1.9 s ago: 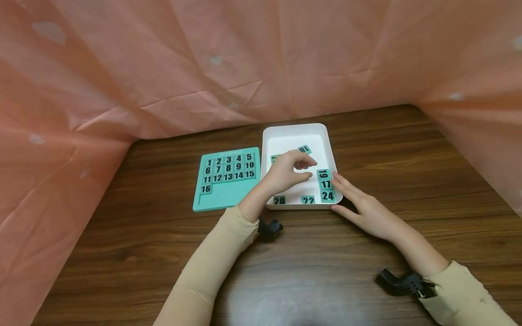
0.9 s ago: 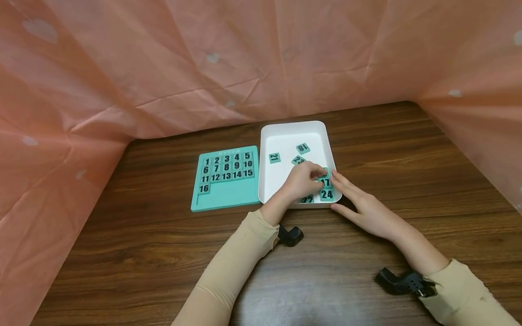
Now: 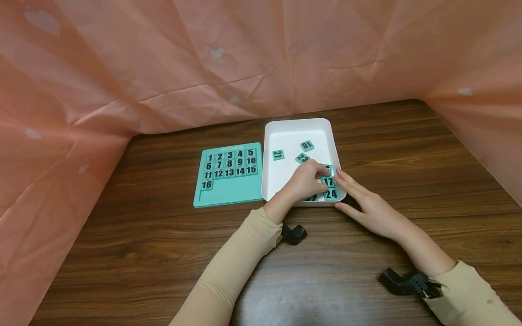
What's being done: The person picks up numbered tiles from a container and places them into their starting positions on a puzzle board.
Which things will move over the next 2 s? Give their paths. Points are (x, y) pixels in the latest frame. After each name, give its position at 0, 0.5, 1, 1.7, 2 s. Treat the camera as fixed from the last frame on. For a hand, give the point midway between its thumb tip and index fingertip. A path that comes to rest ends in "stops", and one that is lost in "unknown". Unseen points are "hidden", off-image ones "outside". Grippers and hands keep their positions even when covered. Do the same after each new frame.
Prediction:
teal number tile 17: (329, 182) (329, 183) (328, 181) (314, 168) hidden
left hand: (332, 180) (334, 183) (333, 181) (319, 169) unknown

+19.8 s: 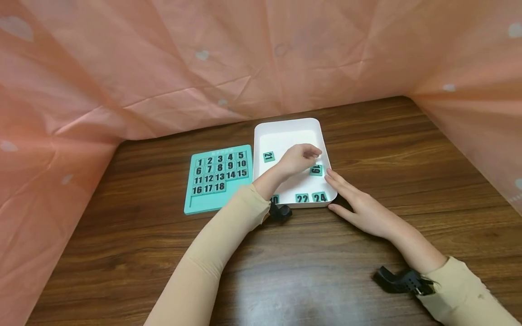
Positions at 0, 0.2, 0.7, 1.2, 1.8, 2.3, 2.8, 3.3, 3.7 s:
teal number tile 19: (316, 170) (316, 170) (317, 172) (317, 177) (320, 174) (309, 170) (293, 175) (275, 179) (262, 181)

